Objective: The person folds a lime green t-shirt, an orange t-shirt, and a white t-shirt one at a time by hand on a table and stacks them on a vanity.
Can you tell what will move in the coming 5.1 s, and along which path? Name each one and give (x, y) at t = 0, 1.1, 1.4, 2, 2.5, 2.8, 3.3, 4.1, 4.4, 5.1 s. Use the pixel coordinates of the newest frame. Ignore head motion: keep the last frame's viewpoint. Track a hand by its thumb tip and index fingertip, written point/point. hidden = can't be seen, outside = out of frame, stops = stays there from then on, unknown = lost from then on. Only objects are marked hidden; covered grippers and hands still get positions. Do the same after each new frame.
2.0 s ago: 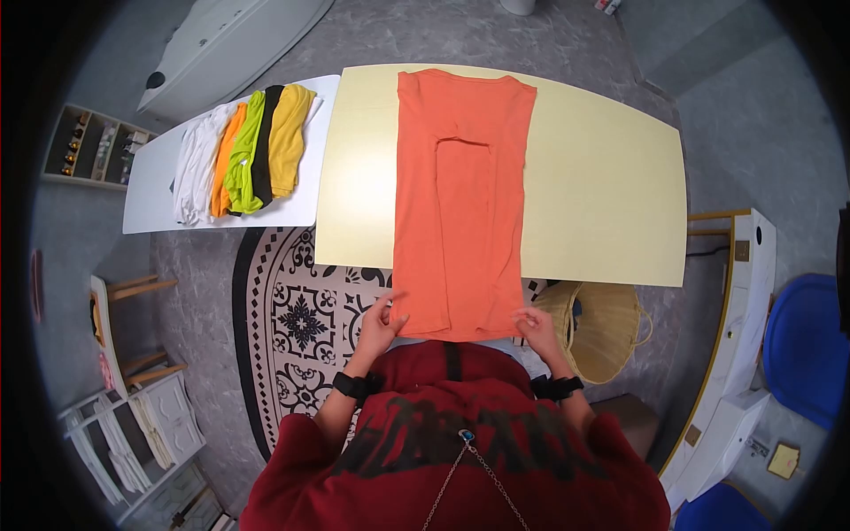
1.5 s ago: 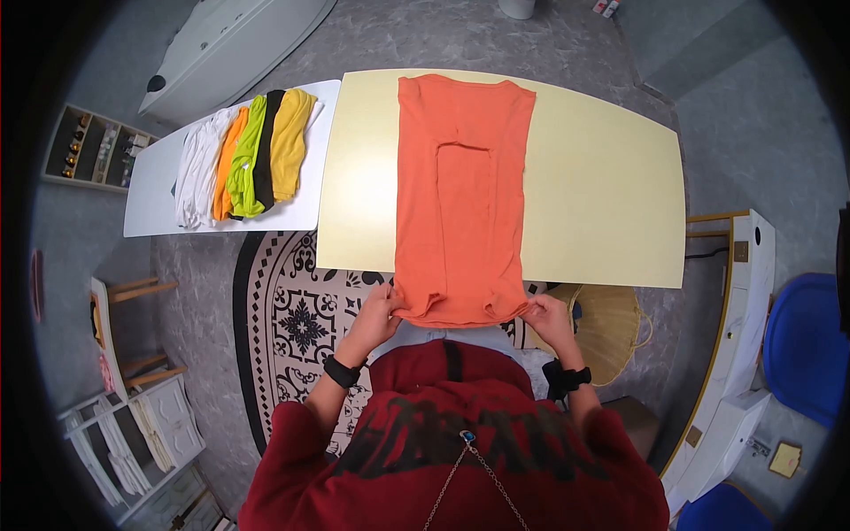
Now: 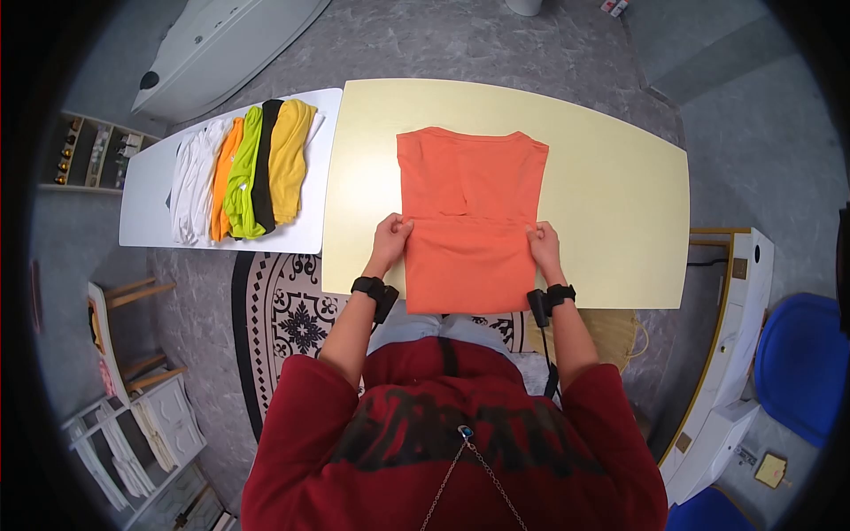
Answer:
coral orange t-shirt: (470, 220) (470, 222) (469, 222) (470, 219) (470, 219) (471, 217) (468, 198) (469, 213) stops
left hand: (413, 223)/(410, 224) (415, 233)/(406, 226) (414, 238)/(406, 213) (426, 289)/(445, 232) (423, 194)/(397, 153) (426, 149)/(408, 139) (392, 206)/(400, 195) (418, 215)/(448, 174) (413, 225)/(445, 176) (413, 232)/(445, 180)
right hand: (526, 230)/(530, 228) (525, 228)/(542, 224) (528, 239)/(535, 225) (513, 296)/(522, 227) (519, 187)/(554, 163) (519, 160)/(527, 161) (540, 220)/(542, 209) (532, 182)/(535, 183) (548, 183)/(548, 186) (533, 186)/(534, 188)

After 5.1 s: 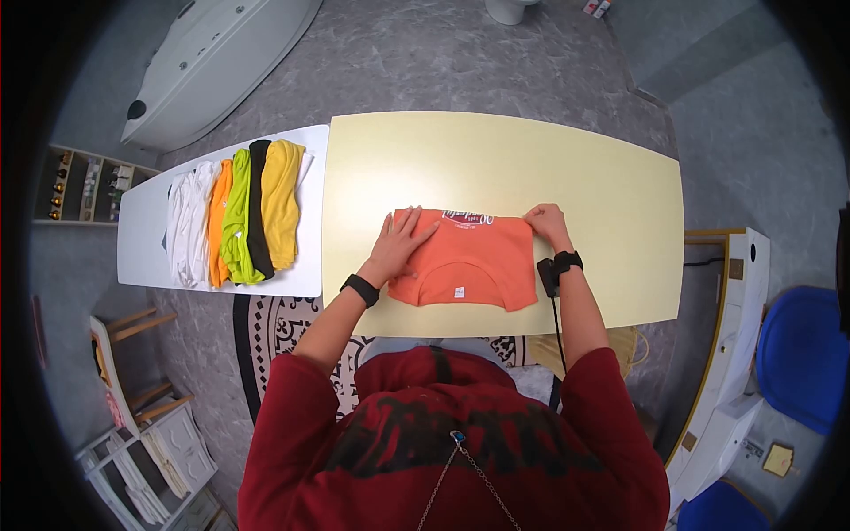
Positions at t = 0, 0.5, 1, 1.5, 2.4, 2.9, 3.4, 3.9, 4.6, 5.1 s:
coral orange t-shirt: (465, 256) (465, 259) (461, 259) (496, 241) (469, 282) (544, 397) (505, 508) outside outside outside
right hand: (527, 217)/(528, 219) (521, 216)/(522, 219) (529, 203)/(533, 203) (442, 228)/(444, 215) (509, 302)/(512, 291) (563, 437)/(567, 423) (487, 530)/(491, 529) outside outside outside

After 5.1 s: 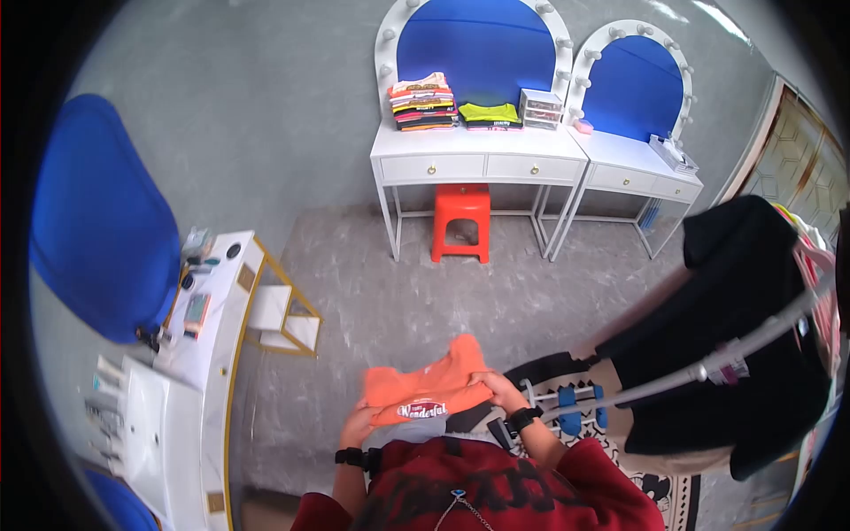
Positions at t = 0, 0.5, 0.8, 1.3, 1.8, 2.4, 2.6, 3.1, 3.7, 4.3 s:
coral orange t-shirt: (425, 389) (480, 228) (495, 152) (493, 95) (489, 112) (491, 113) (491, 113) (491, 113) hidden hidden
left hand: (382, 407)/(382, 393) (444, 221)/(449, 214) (464, 151)/(466, 147) (472, 95)/(472, 91) (471, 117)/(465, 115) (489, 112)/(491, 104) (505, 137)/(508, 137) (494, 252)/(498, 254) (513, 384)/(515, 384) (524, 517)/(533, 513)
right hand: (472, 381)/(469, 377) (518, 247)/(518, 245) (527, 160)/(525, 159) (519, 95)/(516, 96) (517, 118)/(519, 120) (508, 108)/(510, 105) (520, 140)/(523, 141) (452, 291)/(447, 301) (431, 395)/(425, 395) outside

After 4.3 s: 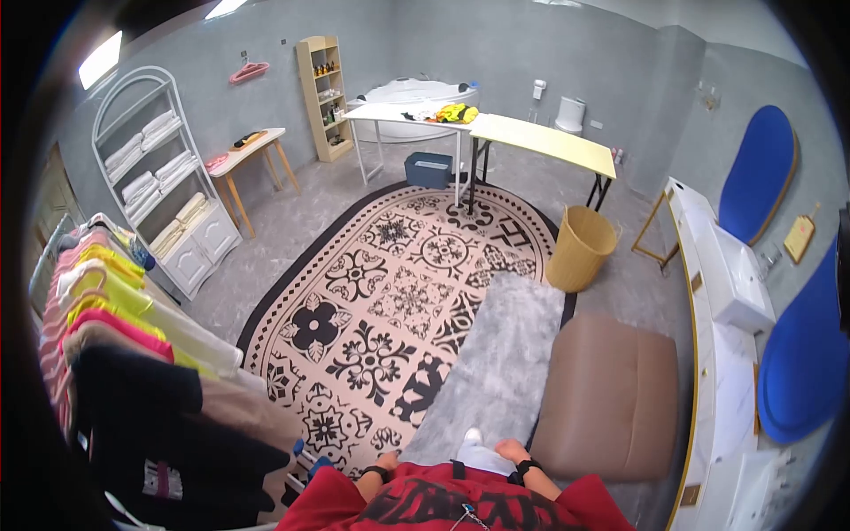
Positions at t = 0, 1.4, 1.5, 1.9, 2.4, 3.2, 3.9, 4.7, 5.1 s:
white t-shirt: (422, 110) (422, 110) (422, 110) (422, 110) (426, 109) (434, 97) (457, 112) (500, 129) (508, 136)
left hand: (407, 466)/(398, 458) (431, 189)/(429, 194) (431, 181)/(429, 186) (415, 148)/(413, 151) (422, 106)/(415, 102) (428, 81)/(430, 80) (447, 96)/(450, 97) (484, 101)/(485, 105) (492, 103)/(491, 107)
right hand: (497, 450)/(496, 450) (477, 177)/(477, 180) (470, 165)/(470, 168) (450, 137)/(449, 138) (425, 100)/(425, 104) (441, 82)/(434, 85) (465, 100)/(464, 104) (526, 133)/(526, 133) (539, 145)/(539, 147)

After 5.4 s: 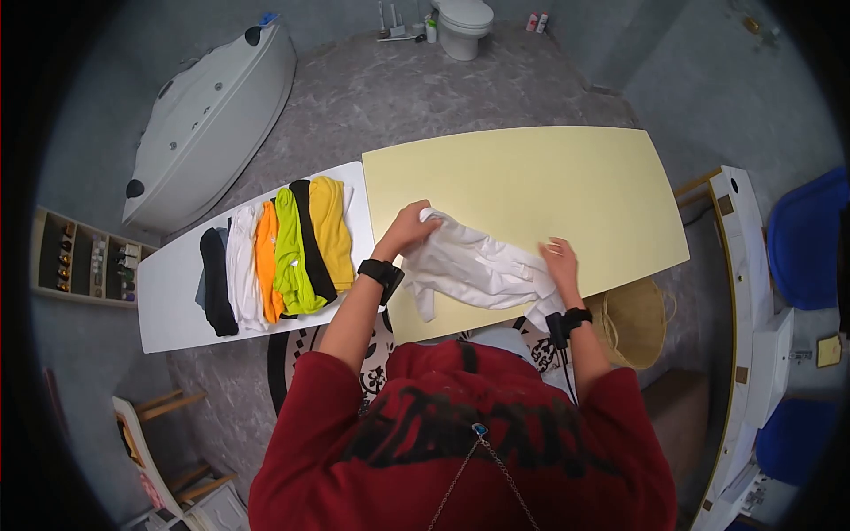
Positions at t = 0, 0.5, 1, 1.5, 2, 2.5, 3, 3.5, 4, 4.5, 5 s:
white t-shirt: (478, 268) (470, 256) (479, 249) (481, 258) (477, 249) (468, 252) (474, 243) (481, 241) (475, 225) (482, 218) (482, 215)
left hand: (440, 223)/(437, 213) (433, 197)/(418, 175) (427, 282)/(410, 252) (432, 297)/(411, 271) (471, 315)/(469, 289) (471, 336)/(471, 281) (475, 282)/(473, 268) (446, 197)/(440, 191) (360, 201)/(360, 207) (416, 203)/(406, 181) (380, 215)/(365, 194)
right hand: (539, 247)/(550, 241) (523, 255)/(528, 253) (557, 223)/(558, 222) (565, 259)/(569, 248) (504, 182)/(494, 170) (495, 253)/(505, 216) (487, 252)/(469, 219) (500, 228)/(506, 199) (530, 215)/(537, 193) (540, 178)/(555, 166) (569, 173)/(574, 171)

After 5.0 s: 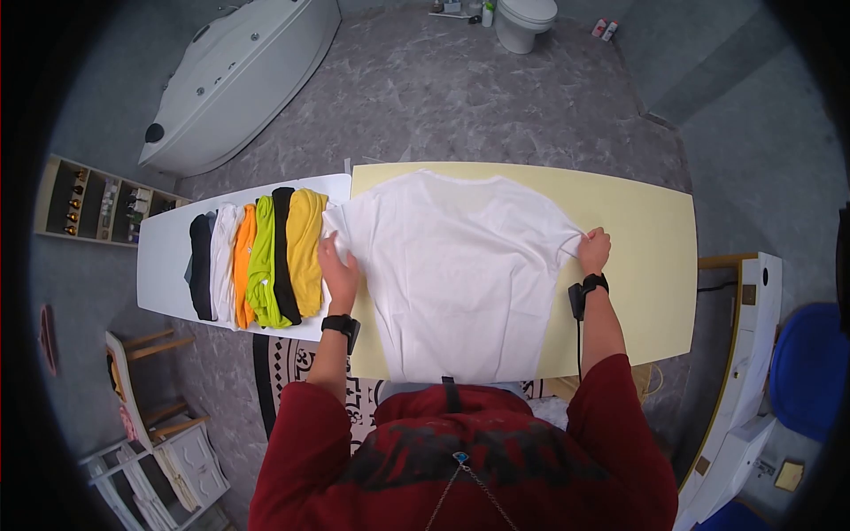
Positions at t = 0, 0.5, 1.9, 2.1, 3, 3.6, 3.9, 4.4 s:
white t-shirt: (462, 276) (465, 276) (461, 286) (462, 286) (460, 290) (466, 289) (461, 294) (458, 295)
left hand: (349, 255)/(334, 232) (394, 301)/(388, 249) (368, 356)/(364, 353) (368, 353)/(357, 346) (365, 368)/(358, 349) (364, 347)/(364, 337) (369, 361)/(366, 357) (355, 371)/(342, 359)
right hand: (583, 238)/(591, 237) (538, 269)/(574, 242) (558, 353)/(567, 348) (554, 349)/(562, 344) (558, 340)/(559, 342) (562, 342)/(576, 333) (498, 306)/(512, 256) (496, 298)/(520, 245)

